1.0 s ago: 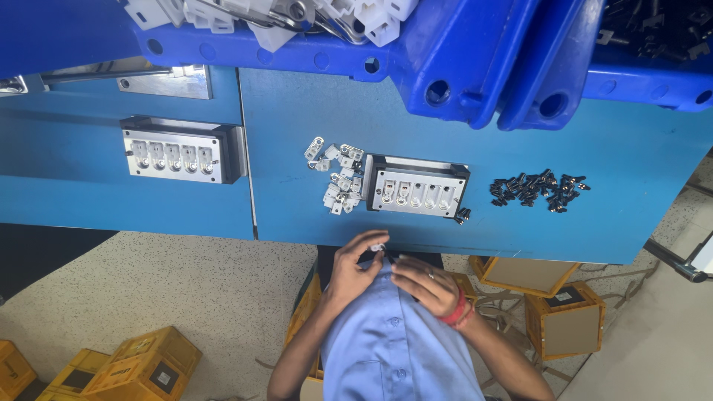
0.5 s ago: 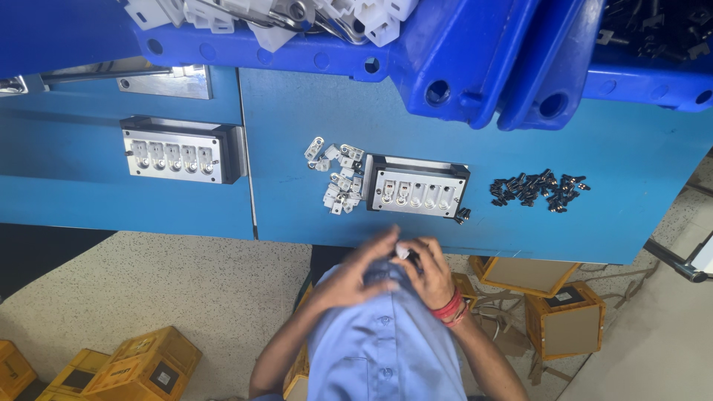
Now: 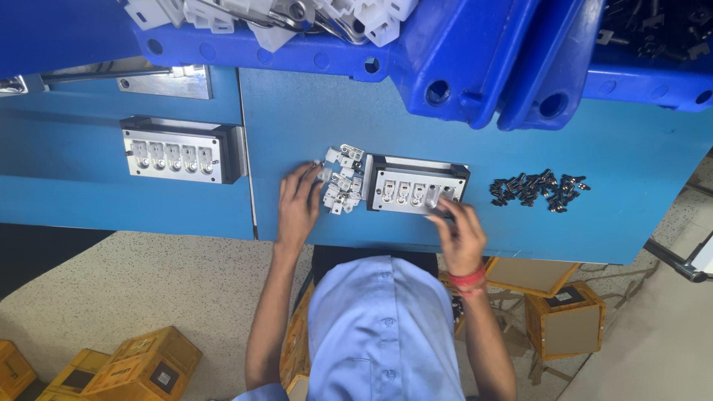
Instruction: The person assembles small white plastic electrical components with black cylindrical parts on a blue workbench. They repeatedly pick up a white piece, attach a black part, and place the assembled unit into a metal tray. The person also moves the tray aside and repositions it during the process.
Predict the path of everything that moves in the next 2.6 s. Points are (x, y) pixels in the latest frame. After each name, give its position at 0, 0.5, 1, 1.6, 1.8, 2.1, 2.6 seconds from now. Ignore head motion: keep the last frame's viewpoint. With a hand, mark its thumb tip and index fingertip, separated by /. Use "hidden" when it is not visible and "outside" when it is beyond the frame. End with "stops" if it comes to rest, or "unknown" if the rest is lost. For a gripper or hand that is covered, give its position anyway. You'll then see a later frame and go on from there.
white plastic component with metal tab: (323, 174) (323, 231) (345, 240) (374, 253) (378, 252) (392, 245) (434, 196)
small black cylindrical part: (460, 221) (460, 222) (397, 264) (387, 270) (388, 258) hidden hidden
left hand: (320, 186)/(317, 167) (333, 227)/(319, 227) (389, 264)/(396, 251) (375, 257)/(382, 239) (381, 260)/(387, 242) (396, 270)/(399, 235) (329, 180)/(339, 153)
right hand: (433, 216)/(442, 199) (454, 227)/(464, 221) (398, 273)/(408, 264) (396, 306)/(395, 298) (394, 294)/(391, 284) (403, 271)/(407, 254) (435, 208)/(447, 191)

